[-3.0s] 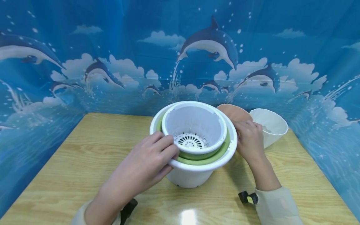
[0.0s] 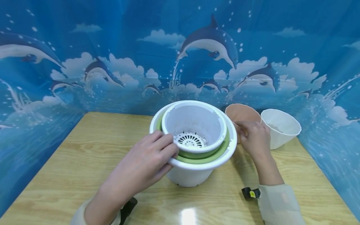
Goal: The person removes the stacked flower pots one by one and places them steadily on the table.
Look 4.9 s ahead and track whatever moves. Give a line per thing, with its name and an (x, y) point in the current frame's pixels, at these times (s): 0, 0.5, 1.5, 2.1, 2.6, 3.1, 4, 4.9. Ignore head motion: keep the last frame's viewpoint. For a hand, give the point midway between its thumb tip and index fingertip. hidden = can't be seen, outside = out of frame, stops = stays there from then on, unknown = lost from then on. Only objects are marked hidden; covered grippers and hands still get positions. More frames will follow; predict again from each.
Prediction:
right hand: (238, 126) (235, 119) (216, 133) (205, 150) stops

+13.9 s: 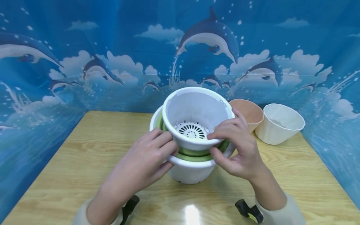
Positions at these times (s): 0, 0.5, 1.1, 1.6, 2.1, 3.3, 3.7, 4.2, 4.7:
small white round flower pot: (198, 118) (212, 104) (250, 82) (248, 87) (223, 99) (208, 112) (207, 110) (211, 109) (211, 109)
small green flower pot: (193, 153) (193, 153) (193, 153) (176, 142) (169, 147) (169, 147) (169, 147) (171, 145) (176, 135)
large white pot with green inner pot: (192, 142) (192, 142) (192, 142) (176, 151) (170, 156) (170, 156) (170, 156) (172, 154) (176, 146)
left hand: (176, 160) (176, 160) (176, 161) (159, 177) (153, 189) (154, 188) (152, 187) (151, 181) (157, 168)
right hand: (211, 141) (231, 131) (262, 118) (251, 114) (232, 118) (218, 129) (214, 127) (218, 125) (211, 132)

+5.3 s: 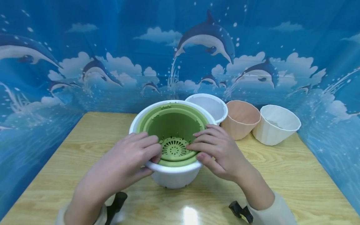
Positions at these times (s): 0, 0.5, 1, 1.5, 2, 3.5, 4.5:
small green flower pot: (174, 134) (173, 134) (174, 134) (174, 134) (176, 133) (182, 128) (182, 129)
right hand: (192, 152) (191, 151) (191, 150) (194, 148) (196, 148) (205, 142) (198, 142)

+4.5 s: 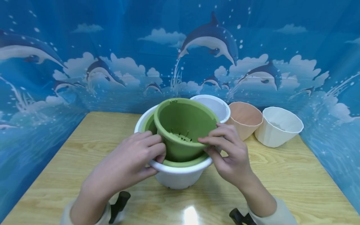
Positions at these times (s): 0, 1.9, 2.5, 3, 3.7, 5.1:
small green flower pot: (186, 129) (248, 92) (256, 99) (259, 111) (271, 124) (263, 151)
right hand: (202, 142) (271, 115) (268, 110) (260, 112) (265, 118) (250, 141)

